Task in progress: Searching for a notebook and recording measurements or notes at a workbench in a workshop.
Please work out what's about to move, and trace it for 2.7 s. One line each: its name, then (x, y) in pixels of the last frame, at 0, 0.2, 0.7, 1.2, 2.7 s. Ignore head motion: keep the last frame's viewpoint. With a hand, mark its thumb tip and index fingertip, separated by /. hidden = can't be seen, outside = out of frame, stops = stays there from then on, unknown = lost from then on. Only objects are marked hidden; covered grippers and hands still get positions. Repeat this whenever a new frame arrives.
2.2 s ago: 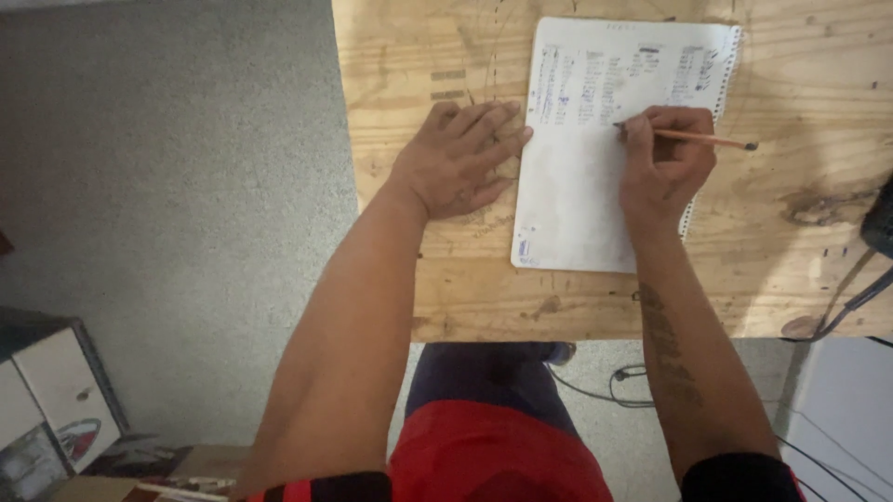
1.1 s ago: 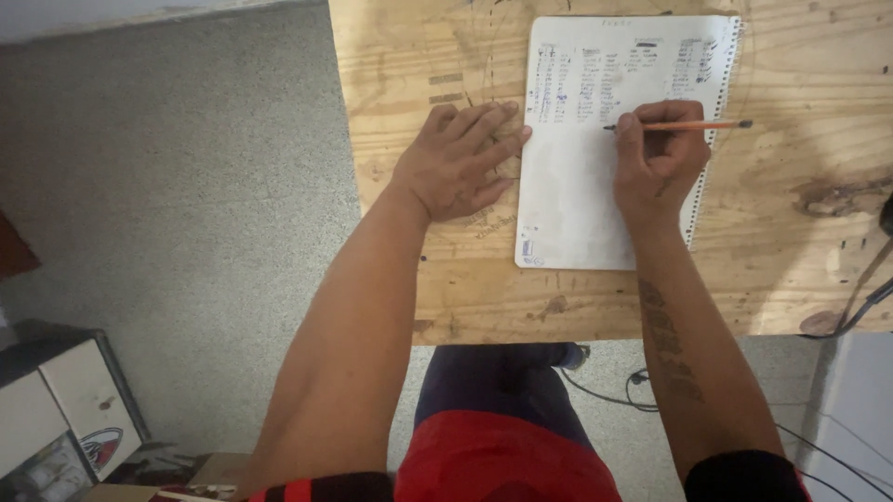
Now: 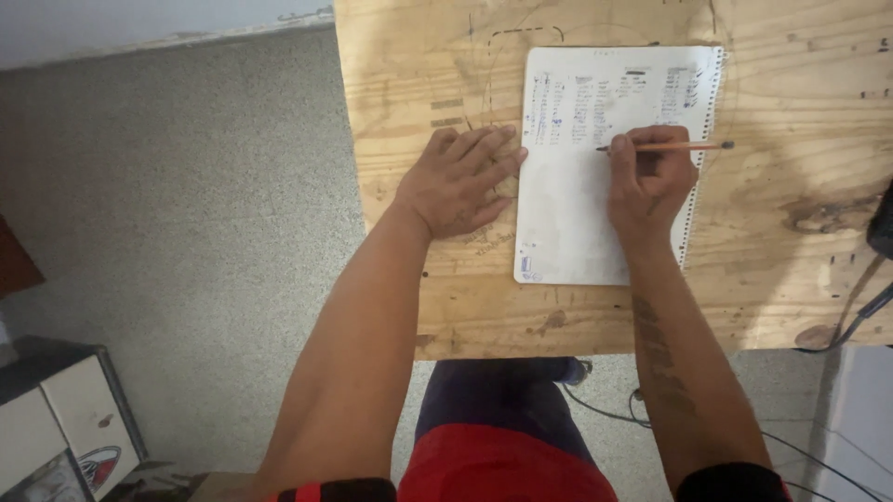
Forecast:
orange pencil: (666, 146) (665, 146) (664, 147) (633, 146) (725, 170)
right hand: (620, 135)/(631, 138) (621, 134)/(631, 138) (628, 134)/(631, 143) (635, 138)/(617, 135) (700, 156)/(732, 140)

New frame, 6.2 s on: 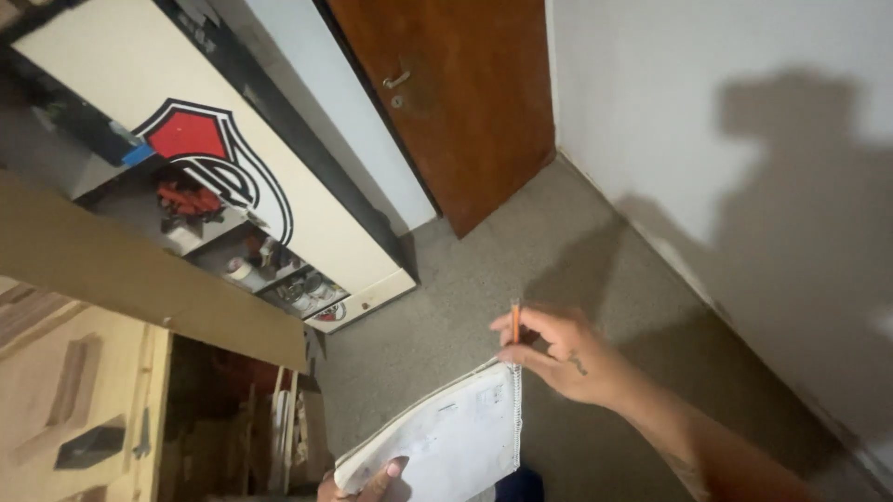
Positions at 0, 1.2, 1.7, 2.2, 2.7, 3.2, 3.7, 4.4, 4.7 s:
white spiral notebook: (444, 443) hidden (301, 25) outside outside outside outside outside outside
orange pencil: (515, 325) hidden outside hidden hidden hidden hidden hidden hidden

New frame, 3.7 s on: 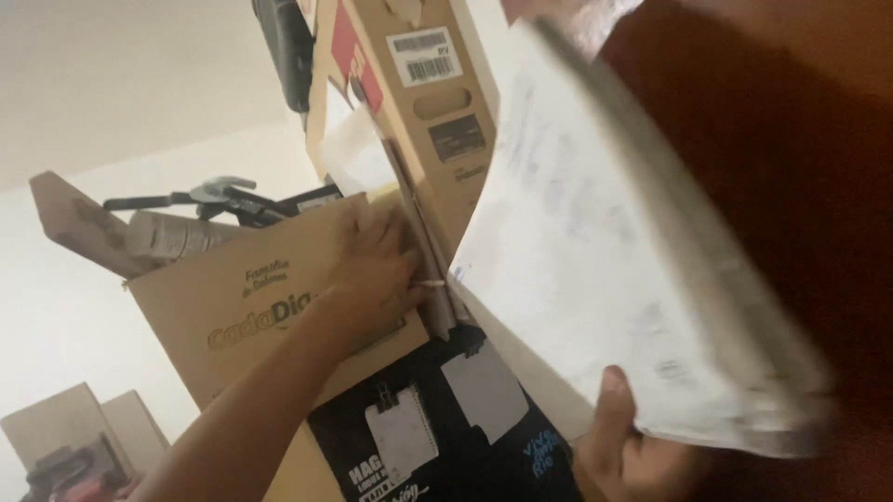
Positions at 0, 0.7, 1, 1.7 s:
white spiral notebook: (621, 265) (418, 239) (379, 199) (380, 225)
left hand: (430, 294)/(415, 264) (396, 246)/(383, 255) (395, 256)/(381, 257) (395, 270)/(389, 263)
right hand: (618, 378)/(667, 354) (464, 313)/(463, 295) (417, 280)/(416, 228) (421, 326)/(414, 288)

